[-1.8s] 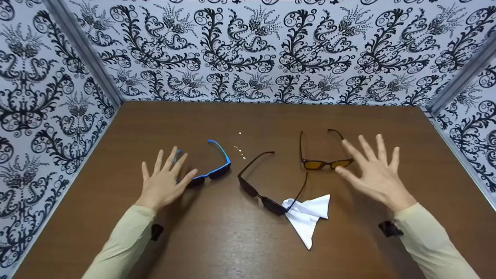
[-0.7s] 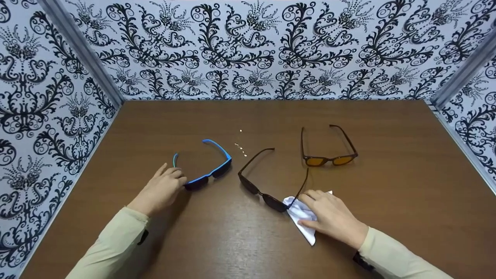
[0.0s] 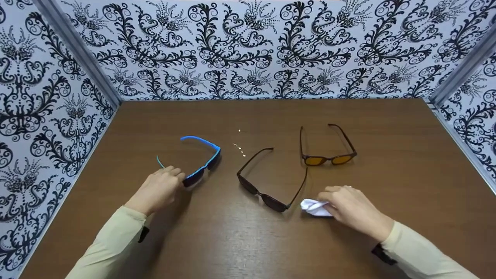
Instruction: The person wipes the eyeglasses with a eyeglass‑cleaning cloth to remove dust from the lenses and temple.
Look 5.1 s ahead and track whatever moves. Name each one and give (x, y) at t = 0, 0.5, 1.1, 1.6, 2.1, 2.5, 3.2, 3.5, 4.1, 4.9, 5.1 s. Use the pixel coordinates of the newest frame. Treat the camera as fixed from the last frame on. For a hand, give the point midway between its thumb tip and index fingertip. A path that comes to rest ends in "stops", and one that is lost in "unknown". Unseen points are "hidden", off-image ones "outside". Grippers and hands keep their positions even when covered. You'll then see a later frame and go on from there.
blue-framed sunglasses: (205, 166) (204, 155) (250, 147) (285, 143) (287, 141) (291, 140) (292, 136) stops
white cleaning cloth: (318, 208) (327, 195) (315, 177) (297, 167) (284, 183) (288, 170) (287, 183) (295, 164) (294, 163) (288, 178) (294, 167)
left hand: (178, 187) (179, 178) (225, 175) (264, 172) (269, 173) (273, 174) (273, 172) (273, 171) (276, 171) stops
right hand: (324, 208) (331, 195) (319, 177) (296, 161) (281, 171) (287, 159) (284, 167) (295, 151) (292, 150) (285, 165) (295, 157)

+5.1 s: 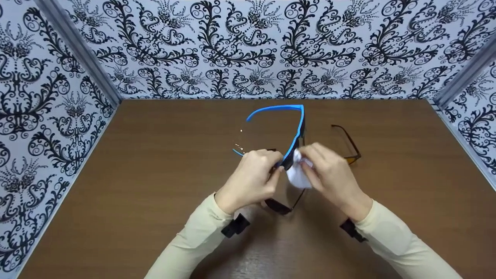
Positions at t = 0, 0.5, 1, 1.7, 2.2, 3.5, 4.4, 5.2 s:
blue-framed sunglasses: (298, 136) (300, 136) (307, 145) (300, 142) (300, 142) (300, 149) (299, 150) (298, 153)
white cleaning cloth: (298, 170) (293, 184) (292, 194) (288, 185) (286, 183) (308, 166) (307, 165) (309, 158)
left hand: (283, 171) (281, 173) (283, 180) (276, 174) (275, 175) (274, 179) (270, 180) (265, 182)
right hand: (300, 160) (294, 167) (294, 175) (289, 168) (286, 169) (309, 149) stops

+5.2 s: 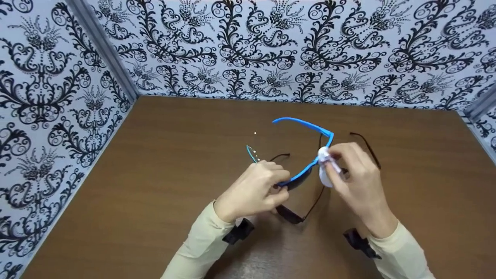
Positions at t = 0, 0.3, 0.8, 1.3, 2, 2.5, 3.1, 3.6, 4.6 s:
white cleaning cloth: (326, 167) (326, 175) (336, 165) (321, 175) (321, 174) (323, 173) (328, 173) (330, 165) (322, 174)
right hand: (328, 158) (324, 165) (341, 153) (322, 164) (322, 159) (323, 162) (330, 160) (332, 151) (324, 159)

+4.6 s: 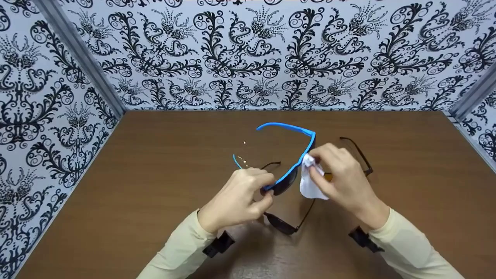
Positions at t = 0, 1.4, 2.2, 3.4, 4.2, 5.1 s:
blue-framed sunglasses: (298, 163) (297, 150) (303, 141) (296, 137) (297, 146) (294, 153)
white cleaning cloth: (312, 179) (305, 198) (302, 186) (280, 166) (286, 170) (290, 180)
left hand: (268, 195) (275, 186) (271, 173) (270, 166) (273, 175) (274, 182)
right hand: (312, 163) (308, 181) (307, 169) (289, 160) (287, 153) (286, 162)

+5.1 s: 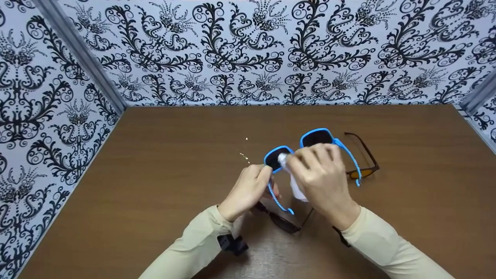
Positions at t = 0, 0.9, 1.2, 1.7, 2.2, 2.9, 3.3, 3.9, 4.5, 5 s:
blue-framed sunglasses: (297, 150) (299, 149) (303, 150) (305, 150) (305, 149) (307, 150) (307, 150) (309, 150) (307, 150) (299, 154)
white cleaning cloth: (293, 179) (289, 186) (288, 167) (293, 172) (297, 172) (301, 187) (294, 160) (290, 162) (288, 167) (303, 180)
right hand: (289, 160) (283, 165) (289, 156) (291, 157) (296, 155) (298, 162) (302, 156) (298, 158) (294, 159) (305, 158)

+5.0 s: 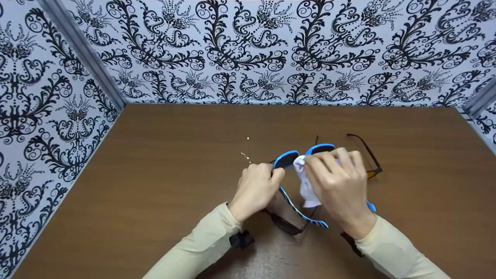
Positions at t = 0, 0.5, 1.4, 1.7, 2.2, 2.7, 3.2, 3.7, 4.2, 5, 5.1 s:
blue-framed sunglasses: (302, 155) (295, 155) (301, 151) (302, 151) (303, 152) (303, 150) (304, 148) (303, 146) (306, 137) (272, 125) (266, 124)
white cleaning cloth: (306, 182) (323, 168) (318, 162) (328, 156) (325, 166) (319, 163) (328, 153) (327, 154) (317, 160) (326, 165) (333, 161)
left hand: (275, 180) (271, 182) (277, 182) (278, 183) (279, 184) (280, 183) (281, 183) (279, 183) (283, 165) (250, 154) (246, 153)
right hand: (309, 160) (330, 147) (320, 142) (333, 138) (325, 144) (320, 141) (336, 132) (337, 133) (327, 138) (338, 143) (348, 140)

